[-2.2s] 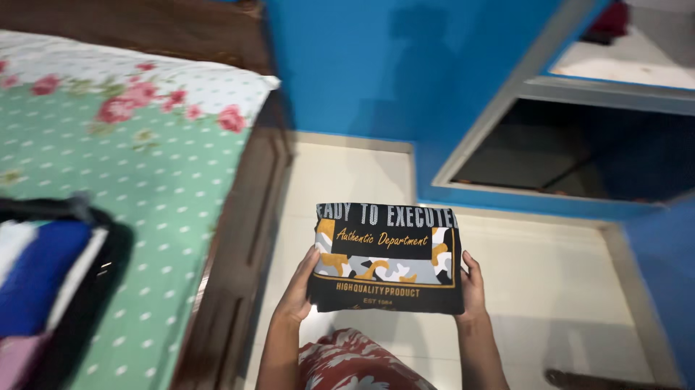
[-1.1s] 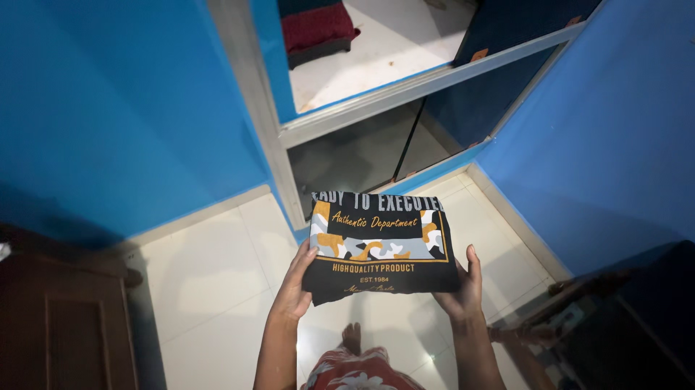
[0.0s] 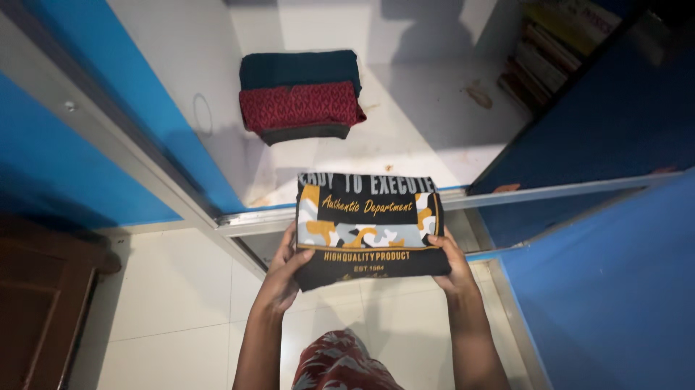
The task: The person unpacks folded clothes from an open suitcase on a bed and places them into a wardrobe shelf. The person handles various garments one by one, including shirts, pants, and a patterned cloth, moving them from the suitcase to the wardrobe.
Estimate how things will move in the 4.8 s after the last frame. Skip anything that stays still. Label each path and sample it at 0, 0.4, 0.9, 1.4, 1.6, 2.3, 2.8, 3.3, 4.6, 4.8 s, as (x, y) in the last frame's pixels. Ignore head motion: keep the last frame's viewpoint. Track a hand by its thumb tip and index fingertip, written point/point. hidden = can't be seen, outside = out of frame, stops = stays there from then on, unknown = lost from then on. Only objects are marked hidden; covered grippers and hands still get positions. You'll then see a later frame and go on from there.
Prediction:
black printed folded T-shirt: (369, 227) (399, 141) (403, 111) (413, 93) (413, 93) (406, 78) (406, 85) (401, 84) hidden hidden
left hand: (311, 254)/(303, 222) (370, 184)/(355, 171) (400, 178)/(400, 164) (361, 97)/(349, 73) (361, 101)/(348, 76) (357, 121)/(343, 90) (366, 174)/(354, 151) (363, 227)/(351, 210) outside outside
right hand: (432, 239)/(424, 217) (470, 156)/(443, 143) (423, 119)/(419, 117) (435, 96)/(427, 101) (426, 97)/(440, 84) (382, 103)/(390, 84) (377, 135)/(393, 108) (403, 187)/(397, 183) outside outside

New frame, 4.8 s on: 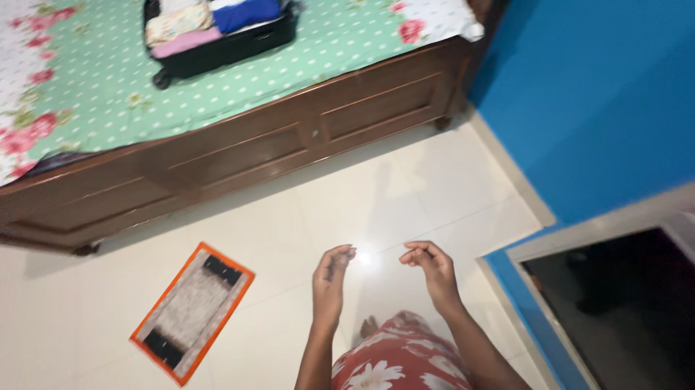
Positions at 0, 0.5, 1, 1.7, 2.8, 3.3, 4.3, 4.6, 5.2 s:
white rolled garment: (230, 2) (230, 2) (230, 2) (230, 2) (230, 2) outside outside outside (205, 1)
left hand: (344, 257)/(350, 250) (269, 242)/(279, 237) (231, 163)/(235, 161) (178, 91)/(186, 93) (202, 12)/(207, 16) (216, 21)/(218, 25) outside outside/(227, 4) (204, 15)/(222, 27)
right hand: (417, 249)/(406, 248) (356, 206)/(350, 210) (311, 130)/(307, 130) (263, 73)/(258, 73) outside (273, 11)/(266, 2) outside outside (256, 15)/(255, 21)

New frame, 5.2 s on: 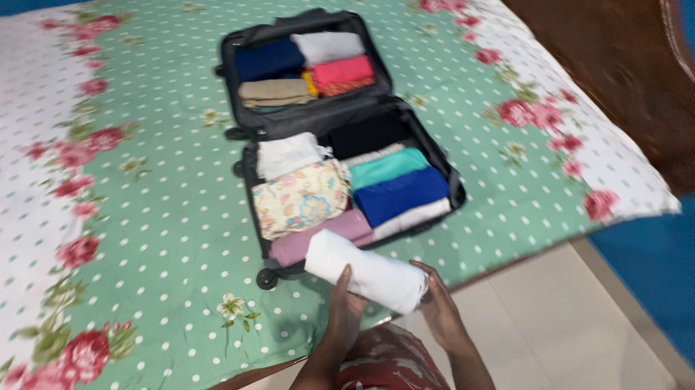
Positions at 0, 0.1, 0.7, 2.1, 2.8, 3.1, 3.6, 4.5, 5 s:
white rolled garment: (365, 272) (370, 276) outside outside hidden hidden hidden outside hidden
left hand: (347, 269)/(356, 260) (351, 274)/(362, 263) (437, 367)/(446, 344) outside outside outside unknown
right hand: (431, 278)/(412, 266) (442, 293)/(418, 277) outside outside unknown

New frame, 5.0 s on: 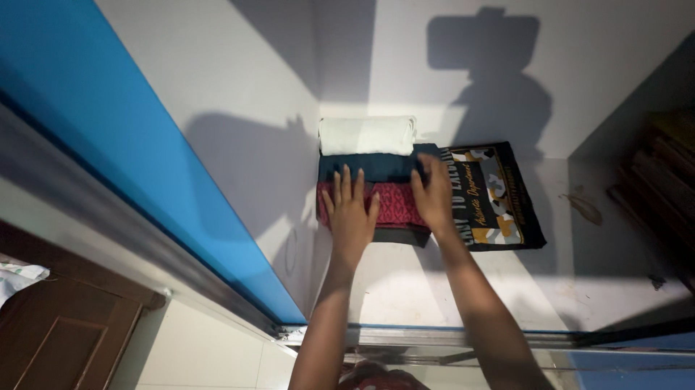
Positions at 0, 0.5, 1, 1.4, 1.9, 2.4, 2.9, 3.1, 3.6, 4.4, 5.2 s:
left hand: (378, 195)/(360, 171) (369, 315)/(360, 291) outside outside outside outside outside outside outside outside outside
right hand: (416, 172)/(422, 157) (411, 287)/(403, 280) (334, 380)/(322, 378) outside outside outside outside outside outside outside outside

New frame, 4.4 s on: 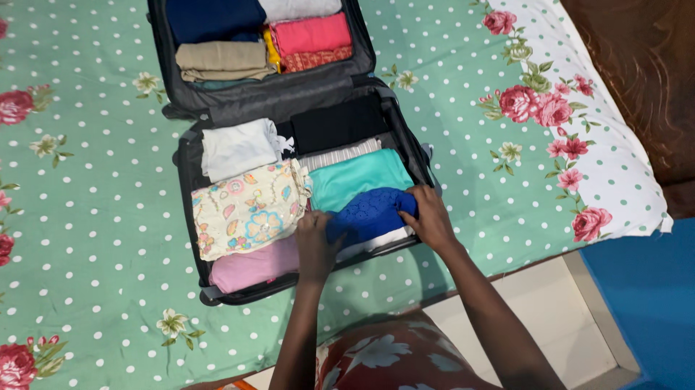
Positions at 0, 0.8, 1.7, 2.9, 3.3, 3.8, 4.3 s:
royal blue folded garment: (369, 216) (473, 292) outside outside outside outside outside
left hand: (343, 237)/(330, 216) (437, 274)/(441, 252) outside outside outside outside outside
right hand: (401, 214)/(407, 193) (555, 324)/(551, 303) outside outside outside outside outside

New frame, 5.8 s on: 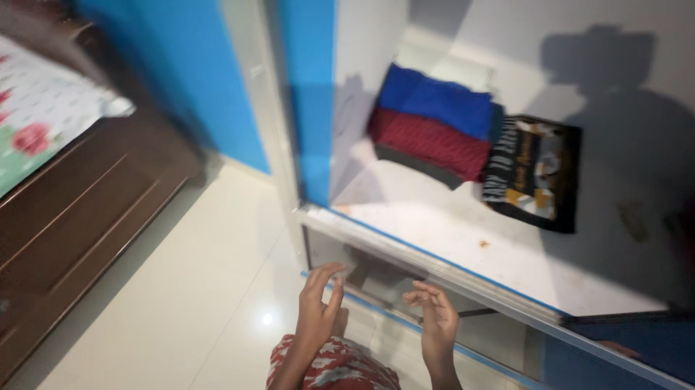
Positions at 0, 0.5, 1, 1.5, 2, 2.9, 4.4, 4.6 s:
left hand: (340, 280)/(344, 267) (205, 348)/(215, 341) outside outside outside outside outside outside
right hand: (423, 294)/(415, 284) (292, 316)/(290, 324) (91, 388)/outside outside outside outside outside outside

